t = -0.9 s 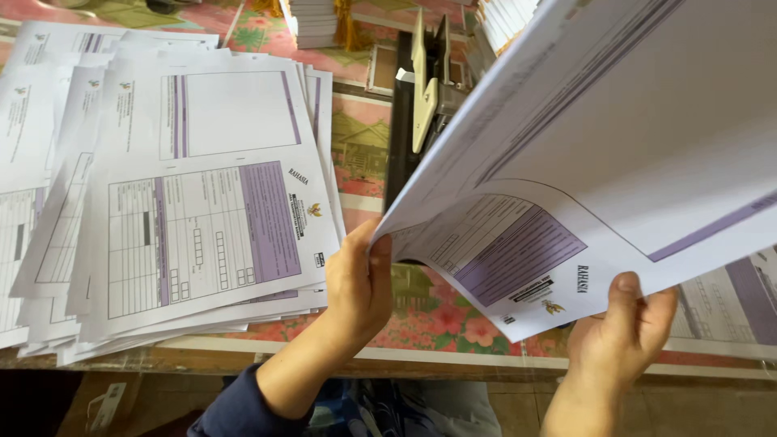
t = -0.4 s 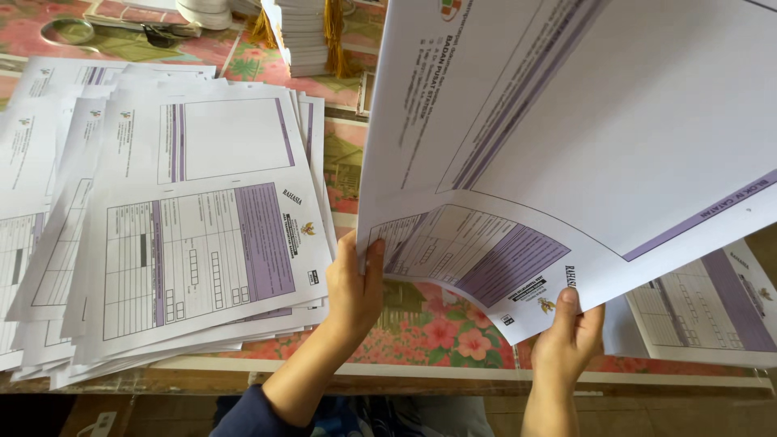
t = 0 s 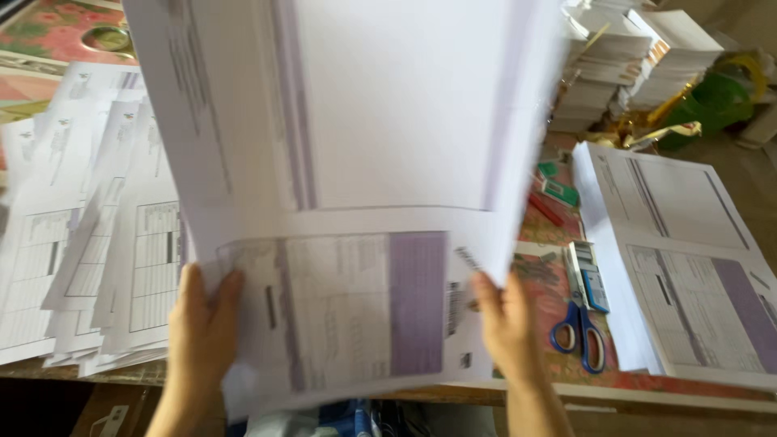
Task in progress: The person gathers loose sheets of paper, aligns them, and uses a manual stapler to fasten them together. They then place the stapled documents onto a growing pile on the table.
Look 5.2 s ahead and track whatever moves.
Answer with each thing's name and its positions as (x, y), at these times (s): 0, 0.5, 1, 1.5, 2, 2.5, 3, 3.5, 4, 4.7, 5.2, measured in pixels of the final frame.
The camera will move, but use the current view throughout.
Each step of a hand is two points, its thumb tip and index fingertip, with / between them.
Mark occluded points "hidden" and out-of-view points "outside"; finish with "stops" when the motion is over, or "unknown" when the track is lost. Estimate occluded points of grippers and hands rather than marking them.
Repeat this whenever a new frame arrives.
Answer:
set of white and purple printed forms: (352, 218) (368, 258) (460, 219) (461, 215) (451, 212) (443, 213) (449, 216) (447, 210) stops
left hand: (236, 285)/(217, 304) (289, 280)/(291, 265) (397, 225)/(383, 217) (396, 225)/(384, 216) (393, 223)/(379, 214) (394, 223)/(384, 220) (396, 228)/(388, 216) (394, 226)/(398, 204) (409, 227)/(414, 211) stops
right hand: (479, 287)/(477, 275) (461, 295)/(457, 283) (531, 258)/(532, 250) (533, 256)/(535, 248) (575, 216)/(575, 211) (423, 140)/(432, 112) (413, 138)/(417, 124) (503, 110)/(472, 105) (442, 101)/(442, 101) (455, 139)/(437, 120) (439, 108)/(440, 81)

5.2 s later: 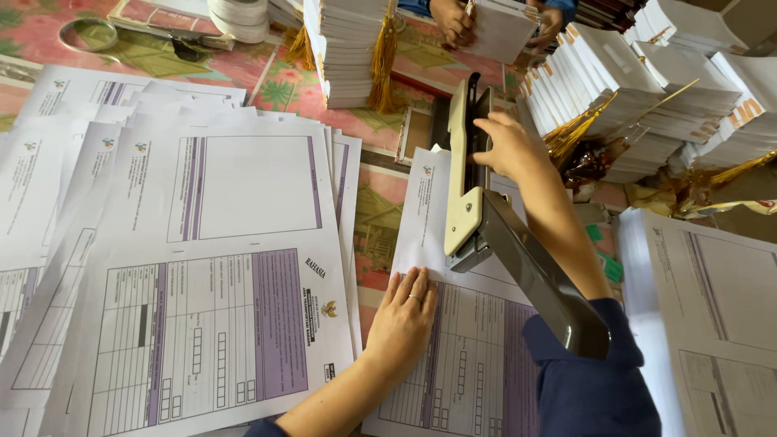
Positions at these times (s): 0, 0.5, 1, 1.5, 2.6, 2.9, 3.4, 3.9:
set of white and purple printed forms: (471, 289) (487, 291) (476, 300) (477, 297) (476, 296) (481, 299) (466, 292) (465, 286)
strip of metal staples: hidden hidden hidden (615, 339) (595, 323) (578, 328) (473, 341) hidden
left hand: (424, 314)/(433, 290) (427, 316)/(436, 294) (426, 310)/(437, 291) (426, 308)/(437, 291) (423, 309)/(435, 292) (424, 310)/(436, 292) (432, 319)/(464, 308) (427, 315)/(467, 305)
right hand: (474, 163)/(479, 127) (560, 218)/(562, 198) (596, 364)/(588, 343) (622, 351)/(623, 343) (602, 334)/(600, 324) (587, 336)/(586, 321) (477, 346)/(468, 331) (579, 316)/(583, 311)

